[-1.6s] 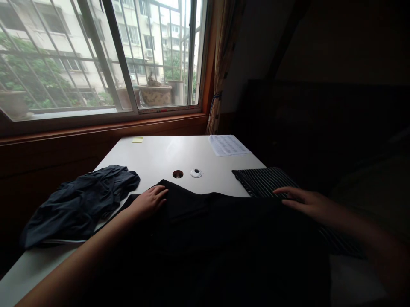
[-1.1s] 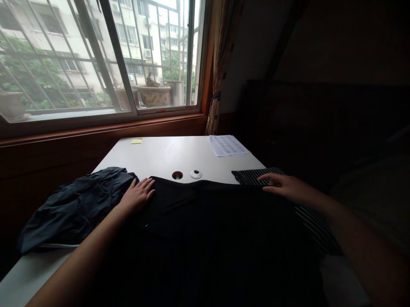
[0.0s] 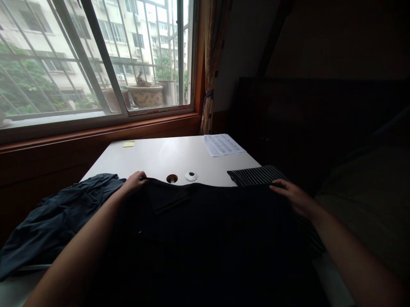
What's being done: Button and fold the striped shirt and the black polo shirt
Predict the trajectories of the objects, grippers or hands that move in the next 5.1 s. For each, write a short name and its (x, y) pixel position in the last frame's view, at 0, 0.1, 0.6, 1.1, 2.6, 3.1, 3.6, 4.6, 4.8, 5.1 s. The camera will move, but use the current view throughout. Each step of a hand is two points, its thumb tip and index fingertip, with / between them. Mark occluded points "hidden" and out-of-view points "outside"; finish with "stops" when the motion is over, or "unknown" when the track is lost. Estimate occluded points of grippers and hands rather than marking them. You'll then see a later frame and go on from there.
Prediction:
black polo shirt: (204, 239) (204, 237) (200, 222) (200, 222) (197, 227) (198, 233) (200, 237) (196, 235) stops
left hand: (150, 180)/(146, 179) (149, 178)/(145, 178) (144, 170)/(141, 171) (147, 174)/(148, 171) (91, 288)/(106, 276) unknown
right hand: (269, 187)/(269, 184) (268, 181)/(268, 179) (250, 162)/(250, 160) (249, 174)/(252, 169) (288, 234)/(283, 217) (299, 235)/(293, 218) unknown

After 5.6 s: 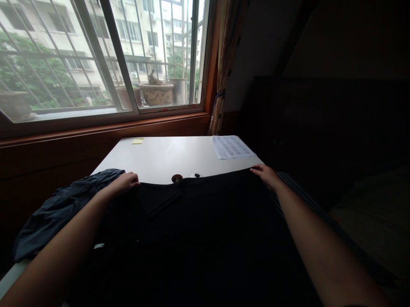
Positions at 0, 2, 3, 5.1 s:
black polo shirt: (200, 233) (200, 243) (202, 243) (192, 240)
right hand: (250, 170)/(250, 168) (326, 295)/(306, 246) outside/(366, 297) (267, 191)/(267, 188)

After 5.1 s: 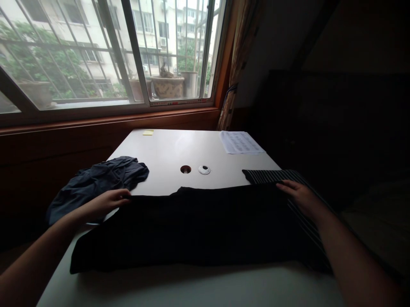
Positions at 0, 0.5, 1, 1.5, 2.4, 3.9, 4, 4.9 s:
black polo shirt: (197, 227) (196, 228) (193, 229) (194, 230) (192, 228) (185, 241) stops
left hand: (132, 201)/(132, 201) (131, 200)/(133, 197) (124, 209)/(123, 208) (126, 204)/(125, 204) (110, 229)/(107, 213) unknown
right hand: (275, 185)/(274, 183) (212, 190)/(207, 184) (181, 200)/(179, 200) (181, 198)/(179, 198) (245, 197)/(250, 193) (249, 189)/(251, 190) (252, 187)/(254, 189) (272, 227)/(276, 211)

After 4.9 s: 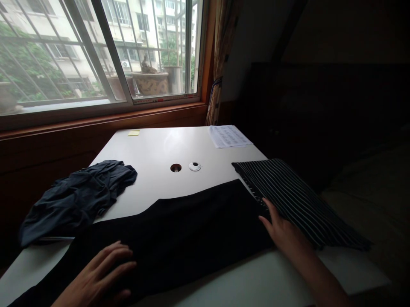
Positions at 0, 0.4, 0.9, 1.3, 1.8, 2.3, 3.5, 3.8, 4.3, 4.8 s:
left hand: (125, 284)/(136, 260) (127, 302)/(136, 293) (176, 239)/(179, 214) (161, 241)/(165, 217) (147, 298)/(159, 264) (143, 292)/(154, 258) (76, 254)/(78, 230) (77, 241)/(83, 225) (130, 290)/(144, 261) (126, 282)/(136, 253)
right hand: (262, 215)/(264, 200) (269, 222)/(266, 208) (193, 220)/(191, 200) (219, 202)/(219, 186) (214, 208)/(213, 189) (195, 250)/(190, 221) (234, 225)/(229, 204) (234, 224)/(229, 205) (210, 234)/(204, 213) outside/(147, 294)

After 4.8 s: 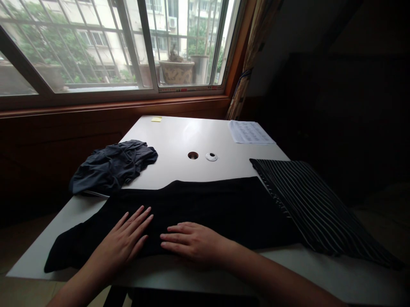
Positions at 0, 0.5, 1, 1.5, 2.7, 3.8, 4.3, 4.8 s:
left hand: (146, 237)/(156, 217) (149, 239)/(157, 216) (147, 244)/(154, 218) (135, 236)/(142, 208) (145, 198)/(147, 200) (150, 214)/(155, 218) unknown
right hand: (177, 260)/(164, 248) (175, 264)/(158, 256) (177, 271)/(162, 259) (179, 274)/(163, 259) (180, 276)/(163, 258) (180, 276)/(163, 255) (180, 275)/(163, 254) (182, 264)/(168, 239)

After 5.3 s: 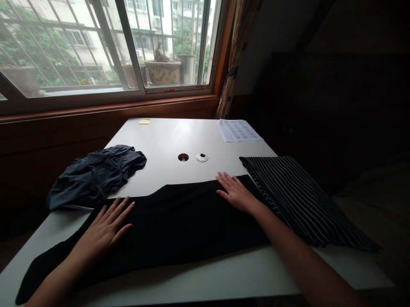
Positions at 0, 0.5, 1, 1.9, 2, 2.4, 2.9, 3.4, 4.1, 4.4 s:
left hand: (129, 225)/(134, 204) (148, 252)/(158, 226) (155, 258)/(164, 231) (199, 288)/(215, 250) (205, 283)/(220, 247) (215, 237)/(221, 214) (182, 214)/(189, 196) (166, 212)/(174, 193) (107, 229)/(109, 206) (107, 226)/(110, 204)
right hand: (218, 192)/(215, 177) (228, 180)/(226, 170) (230, 178)/(228, 169) (230, 178)/(228, 169) (230, 178)/(228, 169) (228, 183)/(225, 170) (226, 218)/(225, 198) (241, 216)/(242, 196) (198, 208)/(195, 189) (225, 194)/(224, 178)

